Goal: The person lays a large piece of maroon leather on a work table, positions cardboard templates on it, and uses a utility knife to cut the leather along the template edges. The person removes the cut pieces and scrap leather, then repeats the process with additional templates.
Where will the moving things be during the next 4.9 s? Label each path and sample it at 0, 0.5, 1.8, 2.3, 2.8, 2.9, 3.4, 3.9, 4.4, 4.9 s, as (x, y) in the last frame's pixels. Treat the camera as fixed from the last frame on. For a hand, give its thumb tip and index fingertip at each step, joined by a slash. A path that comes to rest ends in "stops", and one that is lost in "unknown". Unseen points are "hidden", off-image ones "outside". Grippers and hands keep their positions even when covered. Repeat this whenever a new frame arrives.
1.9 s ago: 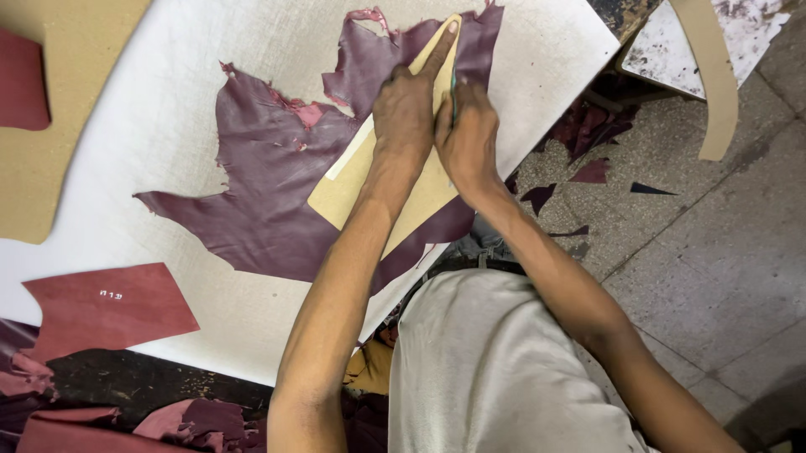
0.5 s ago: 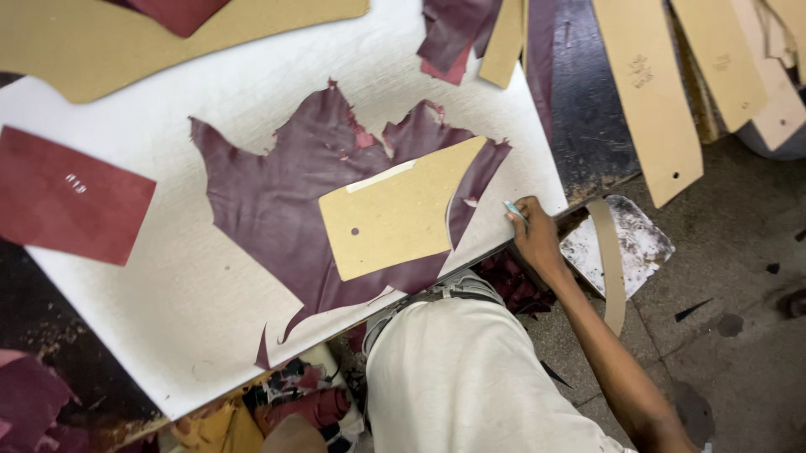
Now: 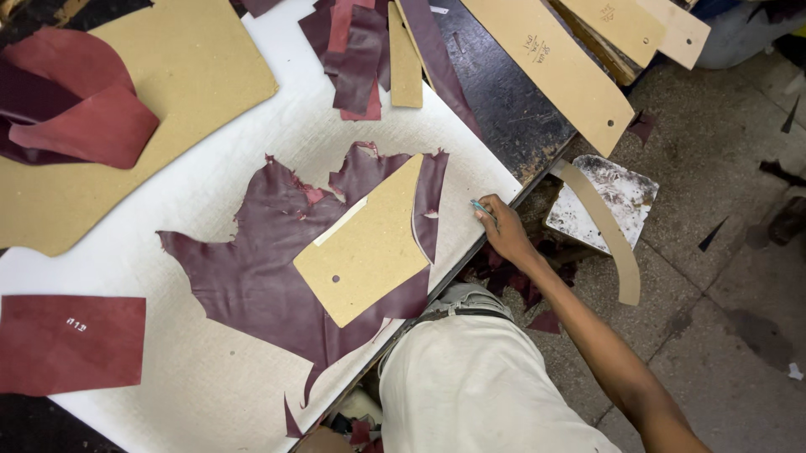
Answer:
teal utility knife: (480, 208) (482, 210) (335, 279) (363, 315) (436, 309) (431, 293) (475, 250) (443, 230) (445, 201) (452, 208)
wide pointed cardboard template: (368, 249) (368, 249) (368, 249) (368, 249) (368, 249) (368, 249) (368, 249) (345, 262) outside outside
right hand: (477, 213)/(480, 206) (479, 214)/(479, 211) (327, 272)/(322, 261) (366, 317)/(360, 305) (396, 319)/(377, 309) (401, 316)/(378, 310) (445, 287)/(419, 278) (443, 235)/(436, 227) (430, 218)/(436, 209) (436, 215)/(443, 214)

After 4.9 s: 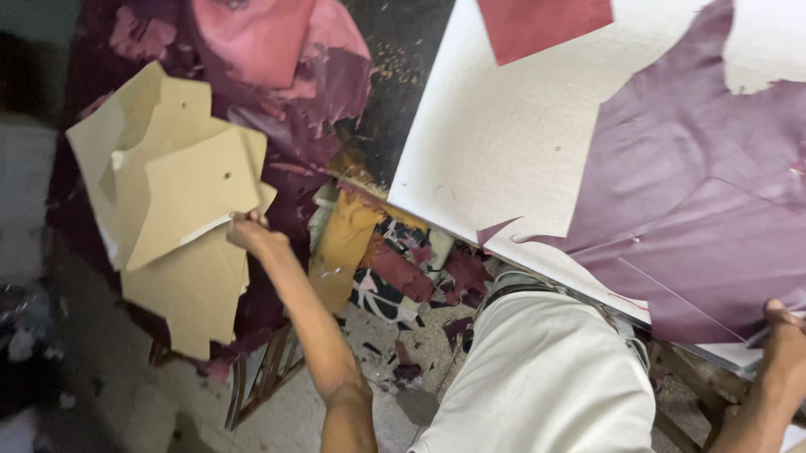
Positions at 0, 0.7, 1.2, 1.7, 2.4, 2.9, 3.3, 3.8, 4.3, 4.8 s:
teal utility knife: outside outside outside outside outside outside outside (741, 372) (654, 299) (800, 331)
large ragged maroon leather piece: (686, 170) (686, 170) (686, 170) (686, 170) (686, 170) (686, 170) (643, 147) (683, 140) (706, 145) (715, 190)
wide pointed cardboard template: (195, 195) hidden hidden hidden hidden hidden (312, 194) (312, 194) hidden hidden
red leather panel with white numbers: (542, 25) outside (694, 232) (783, 290) outside hidden hidden hidden hidden hidden
pointed maroon leather panel: (718, 258) (762, 288) (761, 284) (751, 230) outside hidden hidden hidden hidden hidden
left hand: (232, 211)/(224, 209) (556, 7)/outside (609, 227)/(622, 218) (704, 312)/(730, 304) outside outside (548, 243)/(530, 227) (578, 240)/(565, 235) (657, 87)/(672, 53) (663, 148)/(645, 142)
right hand: (768, 312)/(770, 319) outside outside outside/(776, 313) outside outside outside (748, 401)/(745, 394) (632, 296)/(658, 297) (784, 355)/(804, 342)

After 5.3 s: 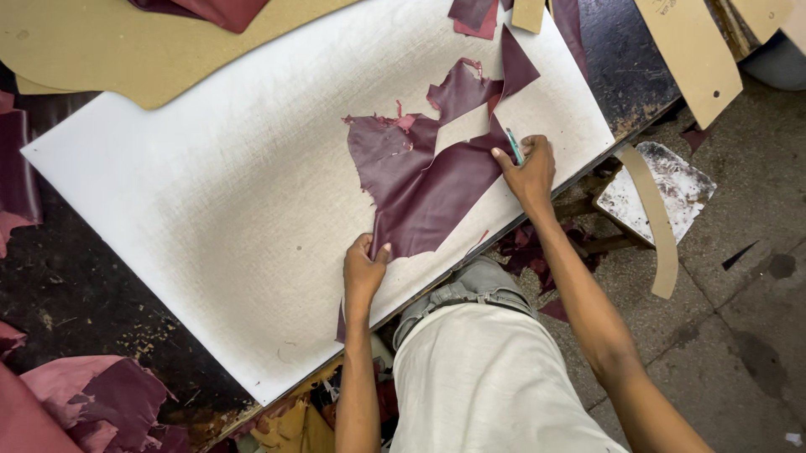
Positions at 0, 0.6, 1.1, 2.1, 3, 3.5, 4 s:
teal utility knife: (514, 146) (522, 127) (520, 139) outside outside outside (598, 61)
large ragged maroon leather piece: (418, 182) (444, 191) (450, 215) (281, 95) (379, 211) (374, 213) (369, 224)
long narrow cardboard strip template: outside outside outside outside outside outside (581, 19)
maroon leather strip with red underside: (569, 31) (569, 31) (569, 31) (569, 31) outside outside (571, 109)
left hand: (388, 245)/(383, 243) (436, 241)/(432, 263) (429, 279)/(418, 305) (180, 165)/(183, 183) (478, 201)/(444, 177) (360, 269)/(321, 270) (338, 273)/(299, 282)
right hand: (493, 153)/(520, 147) (522, 122)/(528, 130) (521, 119)/(521, 135) outside (538, 14)/(570, 4) outside (588, 62)/(594, 52)

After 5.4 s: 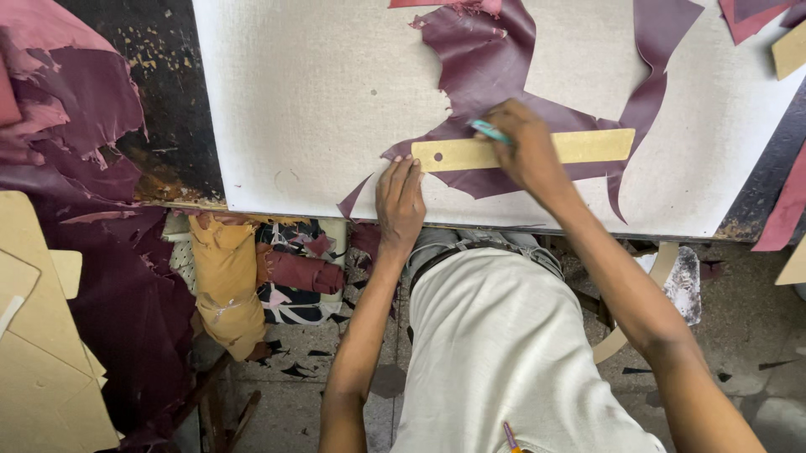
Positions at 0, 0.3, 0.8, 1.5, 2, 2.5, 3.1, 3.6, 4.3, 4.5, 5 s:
teal utility knife: (491, 131) (413, 145) (420, 164) (431, 140) (652, 176) (619, 174) (622, 185) (629, 186) (427, 144) (432, 146) (638, 152)
left hand: (419, 176)/(417, 160) (422, 183)/(424, 166) (434, 201)/(436, 184) (430, 190)/(430, 174) (413, 182)/(409, 155) (400, 178)/(396, 150) (397, 179)/(396, 159) (399, 178)/(400, 162) (484, 217)/(468, 169) (489, 220)/(471, 173) (470, 205)/(471, 159)
right hand: (492, 140)/(478, 129) (415, 157)/(414, 136) (437, 173)/(425, 152) (443, 140)/(435, 132) (624, 177)/(637, 165) (595, 170)/(611, 153) (596, 180)/(602, 170) (602, 180)/(608, 169) (449, 165)/(435, 132) (449, 167)/(436, 140) (656, 169)/(646, 151)

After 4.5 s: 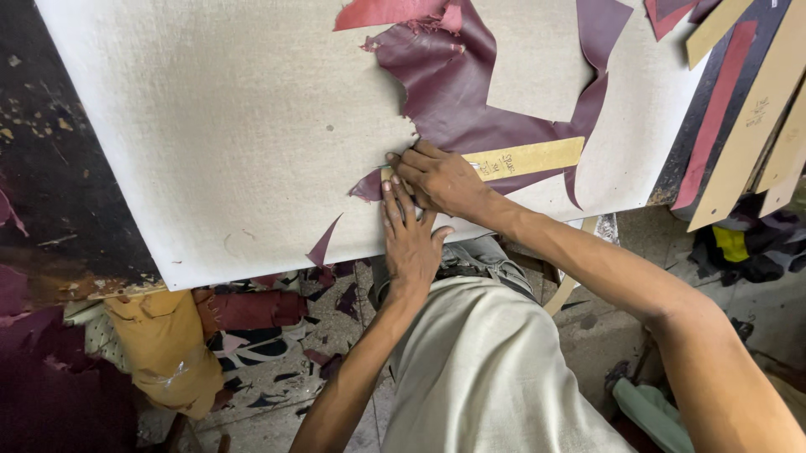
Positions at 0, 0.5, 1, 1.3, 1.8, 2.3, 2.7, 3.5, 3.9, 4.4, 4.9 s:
teal utility knife: (388, 164) (572, 137) (567, 167) (545, 155) (572, 208) (400, 213) (423, 209) (461, 203) (579, 170) (593, 154) (548, 118)
left hand: (454, 226)/(428, 183) (434, 216)/(430, 170) (519, 204)/(537, 154) (507, 202)/(539, 151) (428, 193)/(459, 153) (399, 163)/(468, 157) (431, 170)/(473, 158) (438, 154)/(486, 152) (427, 155)/(467, 156) (405, 190)/(425, 147) (353, 172)/(333, 153)
right hand: (409, 183)/(392, 157) (589, 151)/(579, 136) (562, 166)/(565, 149) (542, 176)/(547, 155) (576, 215)/(569, 200) (394, 214)/(394, 189) (372, 200)/(372, 187) (411, 218)/(383, 190) (528, 189)/(505, 166) (591, 163)/(585, 147) (531, 139)/(545, 127)

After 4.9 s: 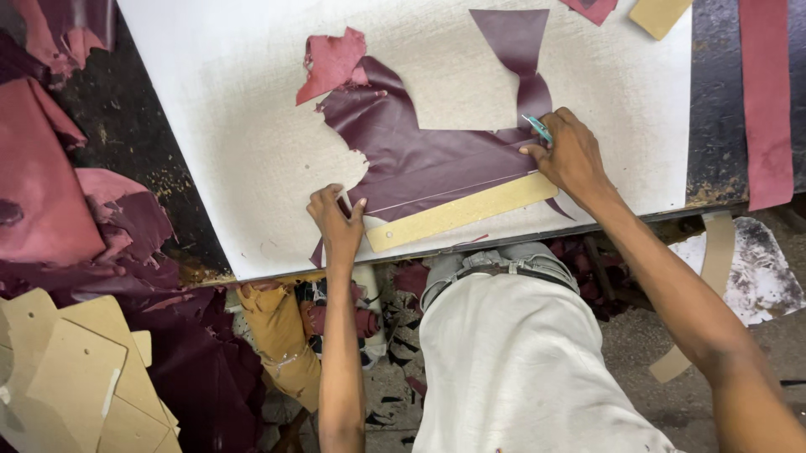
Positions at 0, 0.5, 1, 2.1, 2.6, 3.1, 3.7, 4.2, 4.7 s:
teal utility knife: (538, 127) (541, 139) (584, 174) outside (676, 252) (516, 176) (416, 154) (514, 169) (620, 185)
large ragged maroon leather piece: (397, 141) (397, 141) (397, 141) (397, 141) (397, 141) (406, 152) (394, 143) (382, 160) (332, 207)
long narrow cardboard strip template: (462, 211) (462, 211) (465, 222) (748, 118) (742, 97) stops
straight maroon leather strip: (447, 189) (449, 189) (467, 210) (775, 109) (766, 92) stops
left hand: (364, 201)/(346, 188) (367, 215)/(367, 212) (388, 231)/(387, 237) (438, 202)/(434, 197) (533, 245)/(536, 229) (427, 204)/(419, 211) (388, 152)/(369, 148) (340, 159)/(340, 174) (342, 234)/(340, 249)
right hand: (523, 151)/(540, 137) (526, 162)/(543, 137) (550, 185)/(574, 174) outside (684, 227)/(680, 217) (511, 187)/(510, 176) (430, 179)/(420, 142) (506, 260)/(510, 207) (620, 210)/(633, 174)

